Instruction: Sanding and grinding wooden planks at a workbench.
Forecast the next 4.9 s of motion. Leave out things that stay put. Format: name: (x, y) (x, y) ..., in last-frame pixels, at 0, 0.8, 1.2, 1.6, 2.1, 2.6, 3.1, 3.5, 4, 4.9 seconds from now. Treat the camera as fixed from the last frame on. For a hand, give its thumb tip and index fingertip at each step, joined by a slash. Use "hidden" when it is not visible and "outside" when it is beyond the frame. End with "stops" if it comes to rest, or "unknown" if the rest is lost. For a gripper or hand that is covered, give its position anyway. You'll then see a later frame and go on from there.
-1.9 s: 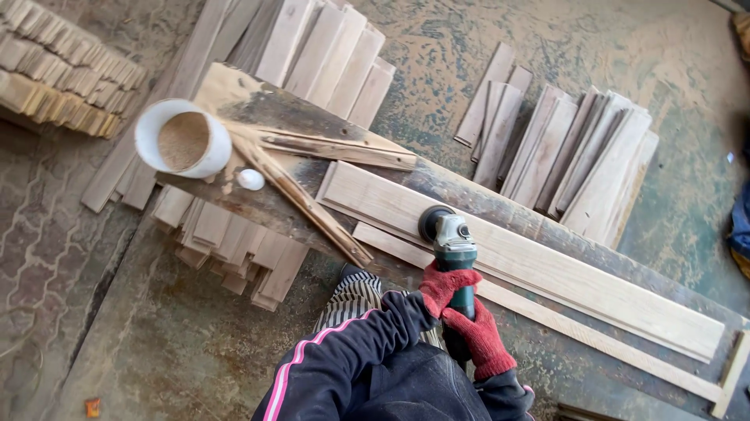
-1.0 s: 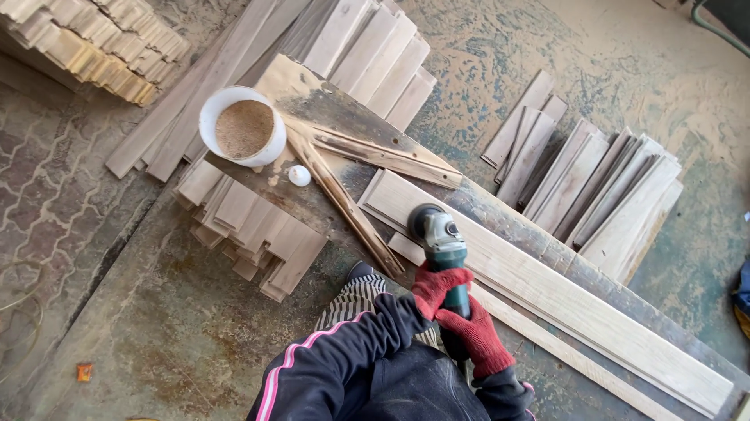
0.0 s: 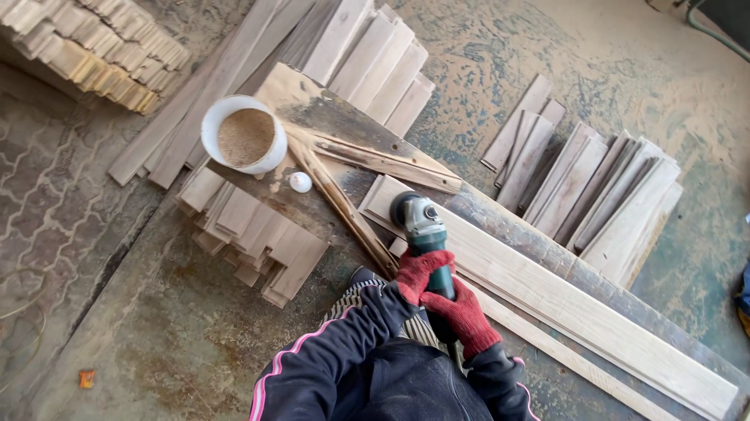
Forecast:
green angle grinder: (429, 241) (519, 282) (529, 292) (449, 232) (399, 223) (407, 236) (481, 266) (438, 249) (499, 280) (442, 253)
left hand: (449, 258)/(443, 252) (534, 307)/(522, 294) (545, 319)/(532, 306) (469, 248)/(458, 240) (426, 231)/(414, 224) (434, 245)/(424, 239) (498, 288)/(490, 278) (457, 269)/(451, 259) (517, 304)/(509, 293) (461, 269)/(454, 263)
right hand: (423, 300)/(431, 290) (499, 334)/(498, 332) (507, 344)/(507, 342) (434, 287)/(449, 293) (390, 280)/(408, 277) (398, 294)/(414, 288) (472, 323)/(473, 315) (437, 309)/(443, 293) (483, 335)/(485, 325) (432, 310)/(439, 301)

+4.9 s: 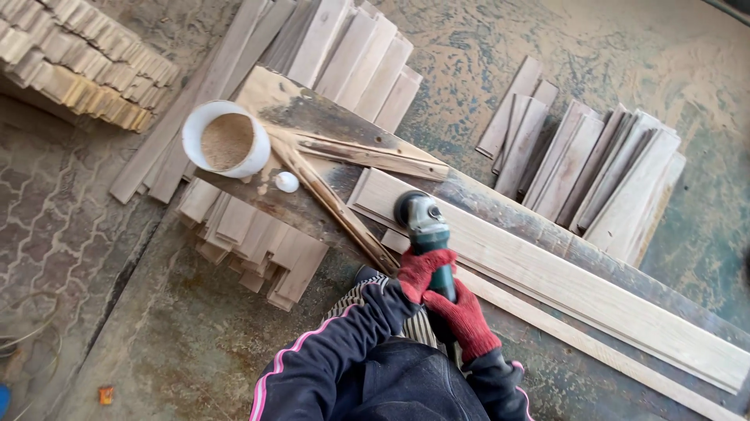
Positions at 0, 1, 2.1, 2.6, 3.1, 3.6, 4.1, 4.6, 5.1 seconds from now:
green angle grinder: (431, 240) (560, 286) (396, 222) (512, 273) (406, 235) (479, 265) (485, 285) (386, 223) (490, 253)
left hand: (451, 255)/(445, 249) (574, 311)/(556, 297) (420, 231)/(410, 228) (526, 294)/(514, 281) (428, 246)/(420, 243) (494, 284)/(485, 274) (501, 307)/(493, 293) (408, 234)/(400, 232) (508, 269)/(493, 260)
right hand: (424, 297)/(433, 289) (533, 329)/(525, 328) (386, 279)/(403, 276) (486, 322)/(493, 324) (403, 293)/(417, 283) (452, 316)/(464, 316) (466, 336)/(466, 331) (376, 277)/(391, 273) (474, 303)/(481, 305)

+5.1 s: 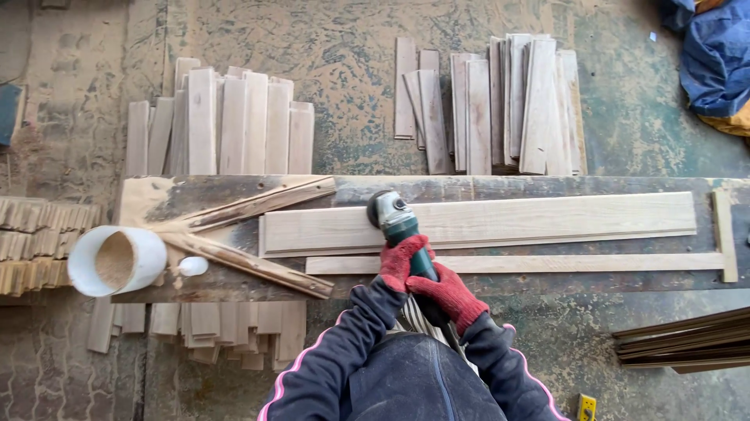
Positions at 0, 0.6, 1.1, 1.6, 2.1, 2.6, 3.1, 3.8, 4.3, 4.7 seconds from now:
green angle grinder: (402, 233) (523, 230) (441, 240) (482, 251) (490, 250) (458, 255) (506, 242) (412, 229) (508, 230) (434, 232)
left hand: (426, 237)/(415, 235) (544, 242)/(529, 236) (465, 247)/(450, 244) (504, 265)/(494, 259) (511, 265)/(501, 258) (482, 268)/(473, 265) (527, 255)/(514, 249) (435, 235)/(423, 233) (530, 245)/(514, 237) (457, 241)/(447, 238)
right hand: (401, 285)/(415, 282) (521, 277)/(521, 275) (449, 288)/(455, 277) (487, 302)/(485, 291) (492, 301)/(489, 291) (472, 307)/(468, 291) (506, 291)/(502, 284) (417, 278)/(425, 267) (506, 279)/(501, 275) (446, 279)/(445, 271)

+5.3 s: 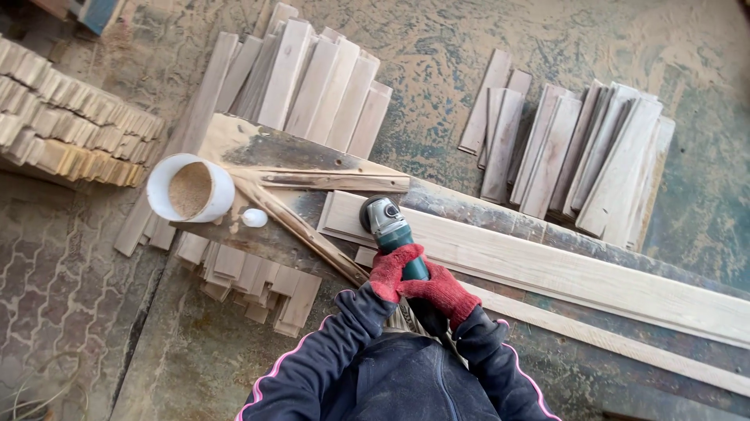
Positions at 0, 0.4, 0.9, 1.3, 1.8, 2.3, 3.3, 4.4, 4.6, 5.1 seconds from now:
green angle grinder: (396, 240) (501, 270) (490, 280) (371, 241) (443, 260) (374, 227) (471, 281) (487, 280) (480, 279) (453, 263)
left hand: (417, 246)/(403, 245) (518, 285)/(505, 275) (512, 300)/(499, 292) (392, 254)/(388, 251) (454, 276)/(448, 266) (399, 236)/(389, 231) (488, 302)/(475, 290) (492, 296)/(483, 287) (489, 296)/(480, 283) (470, 281)/(459, 272)
right hand: (389, 291)/(401, 282) (490, 320)/(494, 313) (486, 332)/(483, 317) (378, 293)/(380, 277) (414, 312)/(426, 304) (363, 278)/(376, 270) (464, 332)/(463, 322) (459, 319)/(466, 315) (457, 319)/(465, 315) (440, 310)/(449, 300)

